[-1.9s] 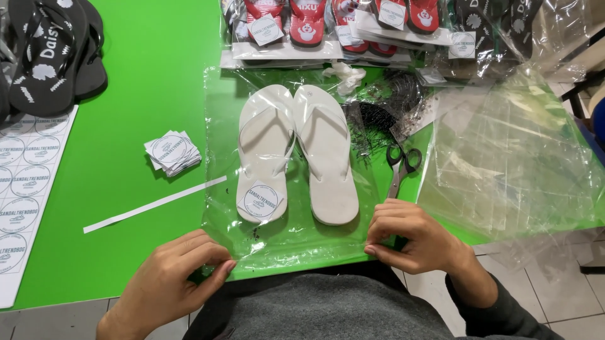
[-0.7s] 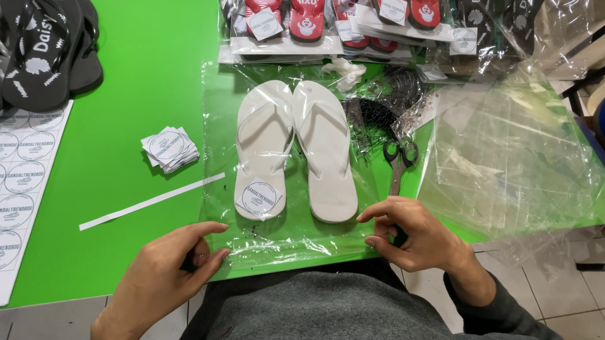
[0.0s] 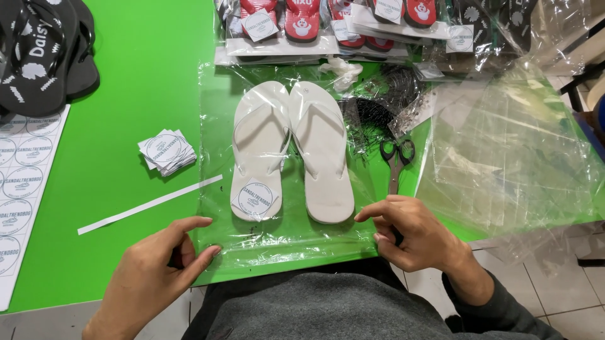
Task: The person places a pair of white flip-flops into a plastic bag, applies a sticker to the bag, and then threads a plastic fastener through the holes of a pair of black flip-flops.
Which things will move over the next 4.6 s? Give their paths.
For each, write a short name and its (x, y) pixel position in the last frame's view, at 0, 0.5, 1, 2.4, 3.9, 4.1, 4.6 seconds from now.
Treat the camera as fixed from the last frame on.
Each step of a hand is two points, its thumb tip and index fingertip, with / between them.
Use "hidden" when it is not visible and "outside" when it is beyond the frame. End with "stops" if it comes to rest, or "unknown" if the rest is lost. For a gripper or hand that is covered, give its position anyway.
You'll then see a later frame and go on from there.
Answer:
white flip-flops in clear plastic bag: (290, 162) (289, 163) (292, 163) (290, 165) (293, 169) (298, 172) (297, 179)
left hand: (215, 257)/(211, 225) (202, 245)/(197, 218) (260, 272)/(258, 262) (211, 258)/(185, 277) (219, 239)/(220, 209) (224, 244)/(231, 207) (239, 256)/(258, 221)
right hand: (378, 232)/(358, 222) (388, 232)/(363, 219) (373, 234)/(358, 239) (376, 225)/(394, 236) (374, 200)/(360, 190) (373, 208)/(365, 186) (365, 223)/(368, 176)

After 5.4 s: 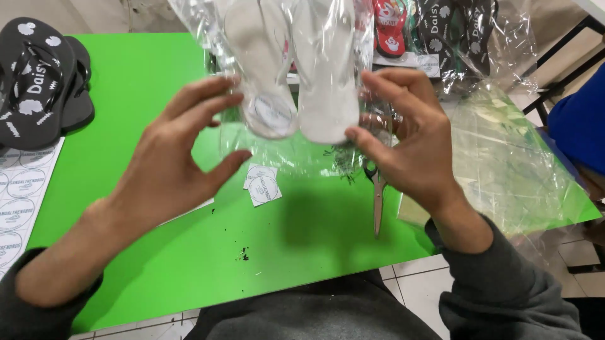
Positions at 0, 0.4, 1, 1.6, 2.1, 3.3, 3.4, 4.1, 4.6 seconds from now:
white flip-flops in clear plastic bag: (291, 71) (276, 44) (265, 98) stops
small bunch of white logo stickers: (262, 184) (262, 184) (262, 184) (259, 185) (259, 198) (260, 208) (262, 207) (261, 201) (288, 166)
left hand: (249, 158)/(245, 99) (243, 84)/(234, 45) (238, 137)/(226, 89) (243, 173)/(233, 129) (232, 161)/(210, 125) (239, 180)/(231, 176) (239, 180)/(231, 178) (240, 182)/(231, 178) (237, 177)/(230, 175)
right hand: (350, 128)/(362, 74) (312, 69)/(315, 28) (305, 111)/(307, 60) (274, 203)/(262, 185) (270, 208)/(263, 196) (263, 220)/(252, 201) (264, 219)/(251, 196) (263, 208)/(251, 182) (288, 174)/(275, 155)

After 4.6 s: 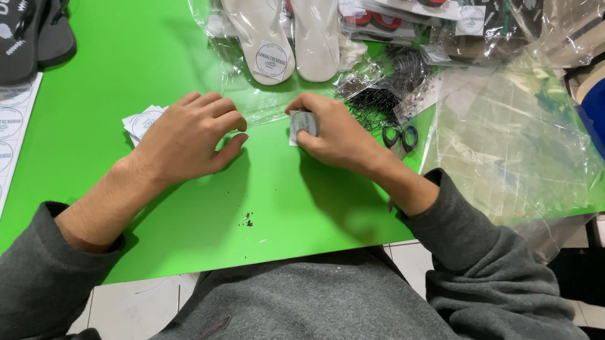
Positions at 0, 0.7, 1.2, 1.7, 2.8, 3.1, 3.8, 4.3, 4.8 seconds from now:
small bunch of white logo stickers: (302, 127) (310, 104) (312, 108) (333, 97) (307, 127) (295, 133) (289, 120) (289, 133) (285, 132)
left hand: (244, 135)/(236, 131) (323, 244)/(331, 186) (306, 210)/(305, 161) (359, 275)/(387, 231) (289, 153)/(277, 122) (280, 147)/(278, 123) (266, 137)/(271, 126) (265, 137)/(278, 130) (260, 132)/(263, 125)
right hand: (301, 135)/(287, 112) (306, 112)/(295, 83) (310, 114)/(302, 89) (329, 103)/(323, 76) (301, 129)/(293, 106) (298, 121)/(282, 106) (305, 105)/(304, 91) (290, 125)/(290, 99) (299, 117)/(296, 105)

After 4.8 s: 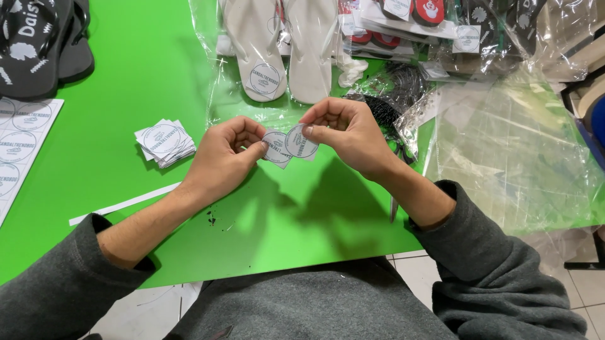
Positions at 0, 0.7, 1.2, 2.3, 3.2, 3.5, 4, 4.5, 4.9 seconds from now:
small bunch of white logo stickers: (289, 145) (286, 140) (288, 150) (282, 144) (287, 161) (264, 142) hidden hidden hidden
left hand: (265, 145)/(268, 138) (274, 153)/(277, 141) (276, 159)/(279, 144) (279, 166)/(277, 122) (272, 162)/(277, 150) (252, 145)/(271, 117) (171, 115)/(168, 120) (163, 129)/(166, 115) (169, 123)/(165, 119)
right hand: (303, 131)/(300, 120) (295, 137)/(297, 132) (289, 149)/(288, 134) (290, 140)/(289, 124) (288, 156)/(287, 132) (290, 154)/(285, 132) (291, 156)/(284, 138) (292, 161)/(282, 143) (295, 161)/(284, 146)

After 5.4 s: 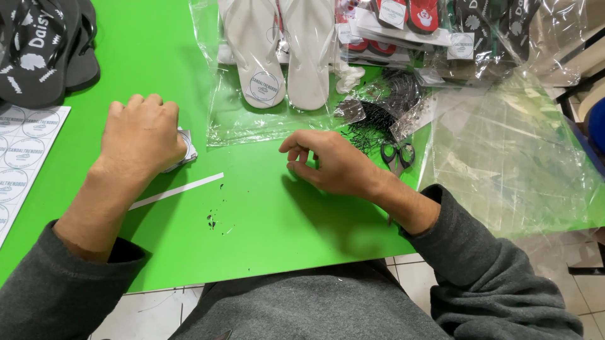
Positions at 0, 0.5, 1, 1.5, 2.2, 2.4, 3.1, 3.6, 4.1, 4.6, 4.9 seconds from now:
pair of black Daisy flip-flops: (35, 48) (35, 48) (35, 48) (37, 38) (34, 39) (34, 40) (19, 38) (87, 33) (280, 153) (288, 170) (286, 169)
left hand: (171, 129)/(165, 125) (160, 129)/(154, 120) (146, 101)/(128, 96) (31, 59)/(1, 44) (42, 58)/(26, 38) (38, 56)/(25, 37) (27, 50)/outside (114, 56)/(64, 22) (300, 209)/(284, 158) (312, 215)/(303, 171) (310, 209)/(308, 158)
right hand: (291, 162)/(284, 153) (292, 165)/(284, 156) (293, 167)/(285, 157) (291, 167)/(283, 157) (290, 169)/(281, 159) (290, 170)/(281, 160) (291, 173)/(280, 162) (345, 116)/(343, 118) (347, 139)/(360, 138) (354, 133)/(362, 140) (353, 105)/(356, 114)

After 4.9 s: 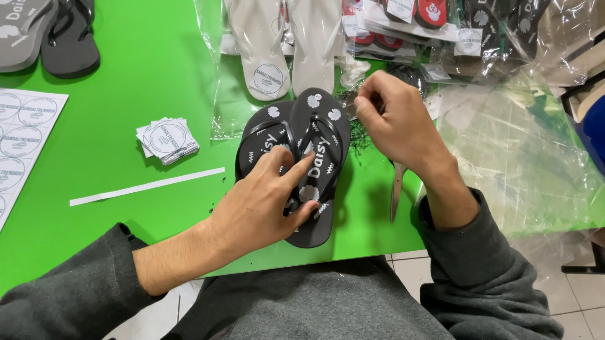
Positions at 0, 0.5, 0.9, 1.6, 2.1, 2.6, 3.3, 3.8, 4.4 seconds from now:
pair of black Daisy flip-flops: (293, 164) (294, 169) (294, 168) (293, 170) (294, 169) (297, 171) (298, 172) (297, 173) (300, 179)
thin black plastic fastener: (359, 95) (427, 59) (397, 61) (387, 99) (334, 172) (326, 171) (318, 174) (314, 171) (312, 162)
left hand: (314, 205)/(313, 153) (307, 194)/(316, 148) (306, 193)/(315, 153) (304, 192)/(308, 151) (299, 189)/(300, 164) (286, 174)/(285, 166) (305, 163)/(301, 167) (301, 163)/(296, 171) (300, 168)/(304, 170)
right hand: (360, 100)/(363, 108) (424, 47)/(418, 55) (399, 61)/(391, 69) (401, 89)/(398, 93) (350, 167)/(342, 179) (337, 166)/(341, 150) (333, 169)/(334, 155) (335, 182)/(325, 175) (321, 158)/(315, 160)

